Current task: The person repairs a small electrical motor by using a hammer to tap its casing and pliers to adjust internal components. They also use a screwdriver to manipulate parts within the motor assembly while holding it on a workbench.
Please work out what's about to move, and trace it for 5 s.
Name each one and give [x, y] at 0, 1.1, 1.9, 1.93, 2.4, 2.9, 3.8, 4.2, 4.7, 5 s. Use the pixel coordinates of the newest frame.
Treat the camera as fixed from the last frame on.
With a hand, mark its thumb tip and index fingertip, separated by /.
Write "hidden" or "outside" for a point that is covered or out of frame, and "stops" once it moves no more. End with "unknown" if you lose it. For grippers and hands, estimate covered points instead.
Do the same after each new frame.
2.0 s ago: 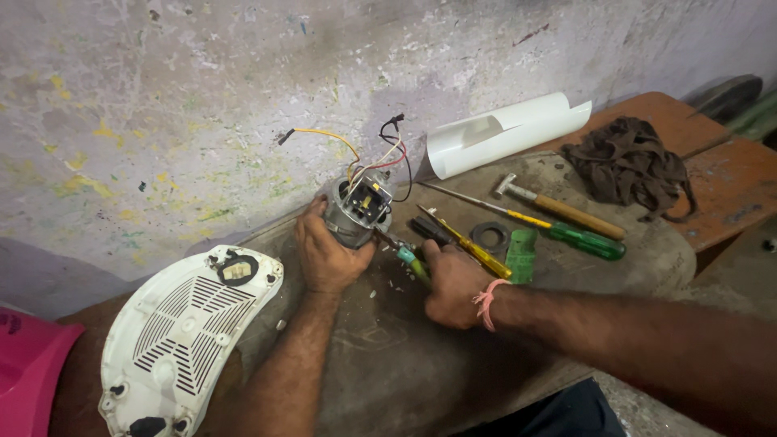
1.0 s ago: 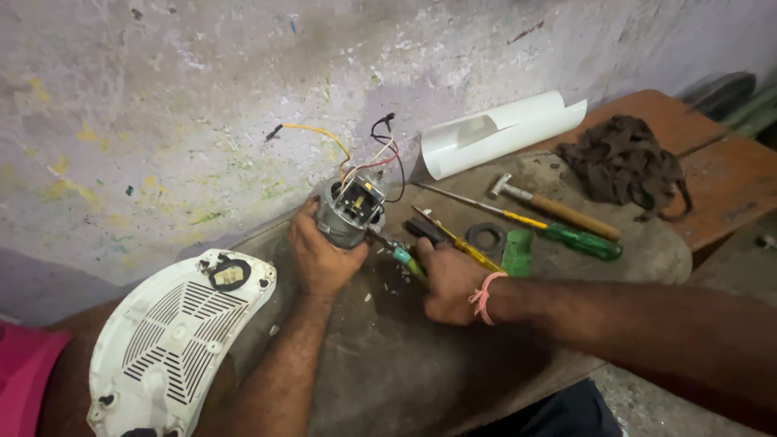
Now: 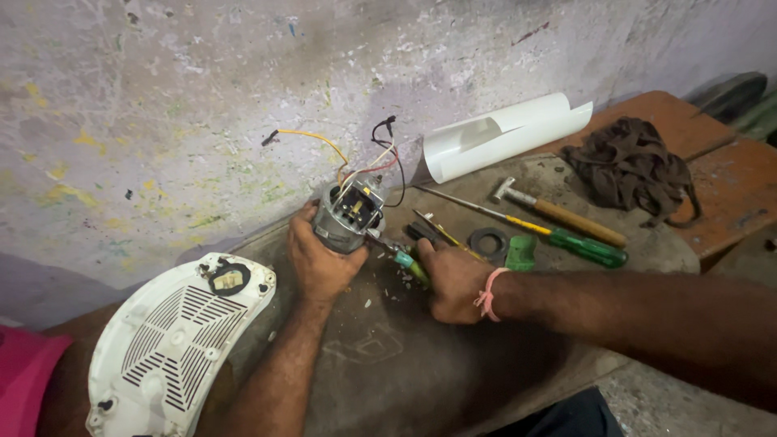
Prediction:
small electric motor with wires: [348, 214] [349, 218] [349, 218] [350, 217] [348, 218] [351, 218] [355, 218] [360, 218] [367, 221] [368, 222]
left hand: [363, 242]/[315, 210] [362, 246]/[312, 209] [362, 249]/[312, 209] [361, 249]/[312, 210] [364, 245]/[313, 208] [365, 244]/[315, 208] [370, 243]/[319, 210] [368, 244]/[325, 212] [375, 248]/[332, 215] [374, 248]/[333, 216]
right hand: [438, 298]/[428, 261] [444, 289]/[429, 256] [444, 290]/[429, 258] [445, 291]/[430, 258] [443, 290]/[424, 251] [439, 294]/[428, 265] [437, 302]/[429, 262] [432, 312]/[428, 273] [440, 313]/[432, 275] [440, 315]/[431, 277]

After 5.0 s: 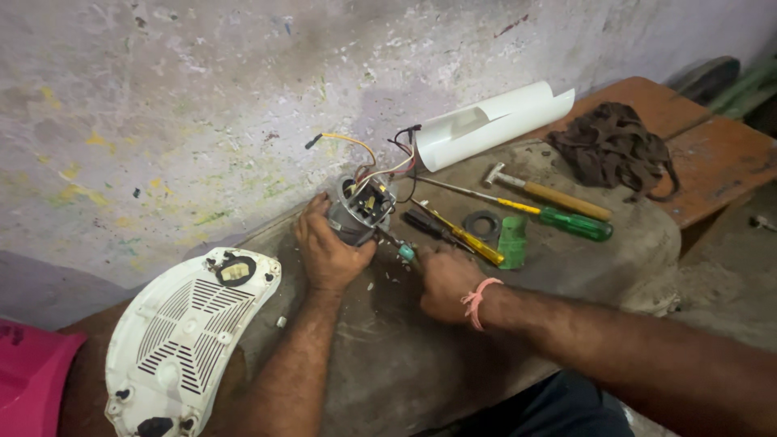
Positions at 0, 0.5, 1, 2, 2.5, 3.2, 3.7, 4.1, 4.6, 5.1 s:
small electric motor with wires: [362, 208] [361, 207] [360, 207] [354, 210] [351, 209] [344, 208] stops
green-handled cutting pliers: [409, 254] [410, 253] [408, 255] [408, 254] [406, 250] [405, 244] [405, 239] stops
left hand: [369, 232]/[328, 202] [368, 232]/[327, 201] [368, 233]/[328, 201] [365, 233]/[322, 204] [364, 234]/[318, 203] [364, 231]/[313, 198] stops
right hand: [434, 293]/[425, 259] [434, 287]/[430, 252] [433, 290]/[434, 256] [435, 283]/[430, 253] [436, 279]/[426, 245] [438, 268]/[420, 234] [439, 264]/[418, 229] [441, 257]/[418, 224] stops

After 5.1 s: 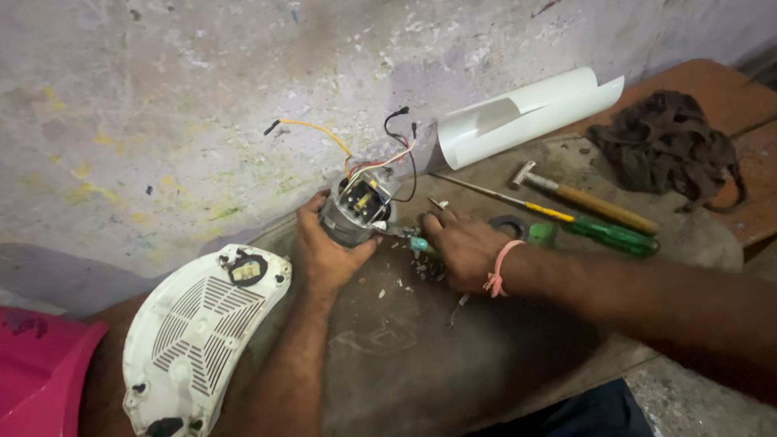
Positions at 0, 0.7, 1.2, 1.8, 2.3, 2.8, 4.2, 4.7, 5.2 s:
green-handled cutting pliers: [421, 244] [431, 273] [449, 269] [472, 265] [437, 274] [437, 274] [450, 243] [449, 258] [453, 250]
left hand: [376, 238]/[319, 197] [379, 239]/[321, 201] [385, 239]/[329, 187] [380, 252]/[327, 176] [380, 246]/[328, 186] stops
right hand: [452, 265]/[429, 228] [427, 275]/[443, 235] [385, 251]/[377, 206] [390, 259]/[376, 212] [454, 278]/[457, 249] [455, 298]/[458, 270] [455, 284]/[459, 245] [441, 312]/[460, 254] [463, 294]/[462, 275]

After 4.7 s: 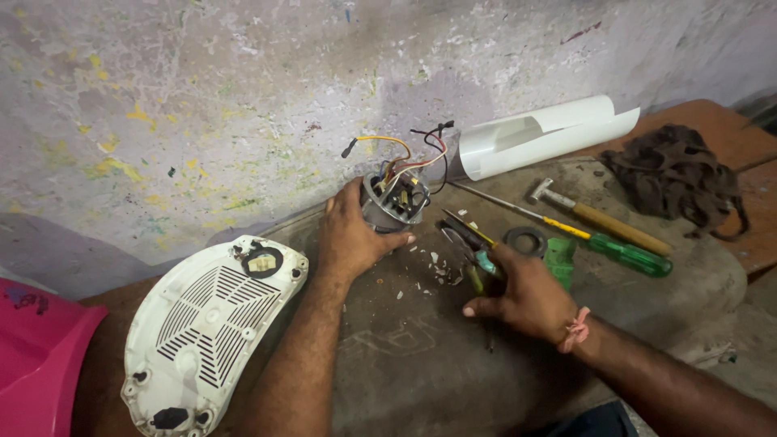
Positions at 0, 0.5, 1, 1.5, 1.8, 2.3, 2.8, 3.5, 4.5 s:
green-handled cutting pliers: [478, 260] [482, 252] [480, 252] [483, 264] [483, 264] [479, 262] [473, 238] [454, 250] [467, 243]
right hand: [467, 312]/[487, 257] [488, 296]/[487, 278] [501, 280]/[489, 251] [499, 345]/[484, 327] [524, 241]/[527, 231] [512, 288]/[500, 257] [497, 270]/[493, 243] [478, 288]/[478, 270] [491, 285]/[486, 268]

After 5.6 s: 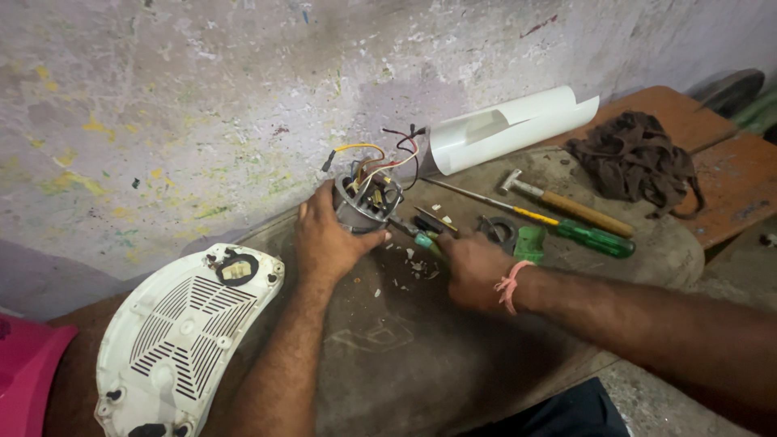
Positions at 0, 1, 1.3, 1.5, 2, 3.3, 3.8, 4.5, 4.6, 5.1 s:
small electric motor with wires: [367, 200] [367, 206] [369, 207] [367, 205] [366, 207] [371, 216] [369, 220] [371, 219] [372, 219] [385, 210]
green-handled cutting pliers: [426, 242] [422, 248] [422, 250] [423, 249] [422, 255] [420, 289] stops
left hand: [385, 234]/[329, 178] [383, 238]/[333, 188] [380, 235]/[333, 189] [380, 236]/[332, 190] [380, 235]/[330, 191] [370, 257]/[344, 190] [364, 262]/[349, 190] [366, 260]/[351, 189] [367, 259]/[352, 188] [384, 246]/[352, 181]
right hand: [461, 279]/[445, 252] [457, 292]/[445, 255] [459, 291]/[446, 255] [451, 287]/[450, 244] [449, 293]/[445, 258] [384, 254]/[382, 223] [384, 257]/[385, 222] [386, 258]/[387, 226] [386, 257]/[387, 226] [390, 248]/[390, 228]

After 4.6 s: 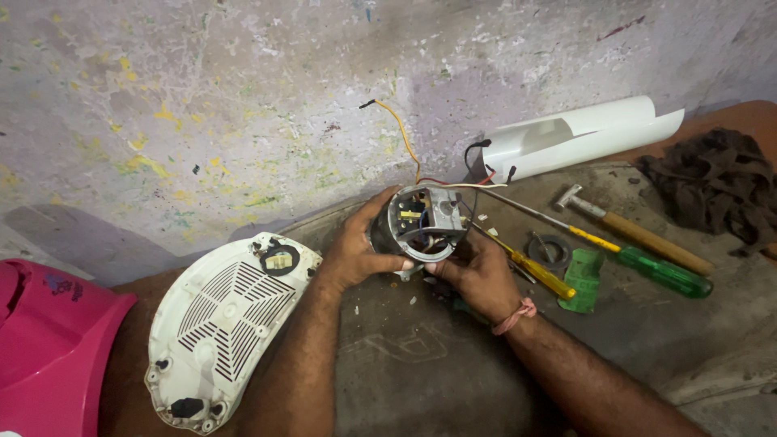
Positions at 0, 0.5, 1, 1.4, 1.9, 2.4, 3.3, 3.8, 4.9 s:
small electric motor with wires: [418, 225] [432, 217] [435, 208] [428, 211] [405, 214] [412, 218] [406, 209] [426, 240] [420, 235]
left hand: [408, 267]/[400, 191] [428, 255]/[401, 184] [441, 265]/[402, 176] [430, 254]/[399, 174] [393, 244]/[397, 183] [400, 223]/[408, 184] [416, 227]/[372, 175] [411, 228]/[396, 176] [398, 220]/[403, 198]
right hand: [428, 266]/[433, 233] [433, 257]/[436, 236] [450, 257]/[443, 254] [447, 260]/[434, 250] [444, 271]/[437, 248] [568, 236]/[576, 216] [510, 296]/[517, 282] [516, 293]/[520, 275] [532, 277]/[525, 254]

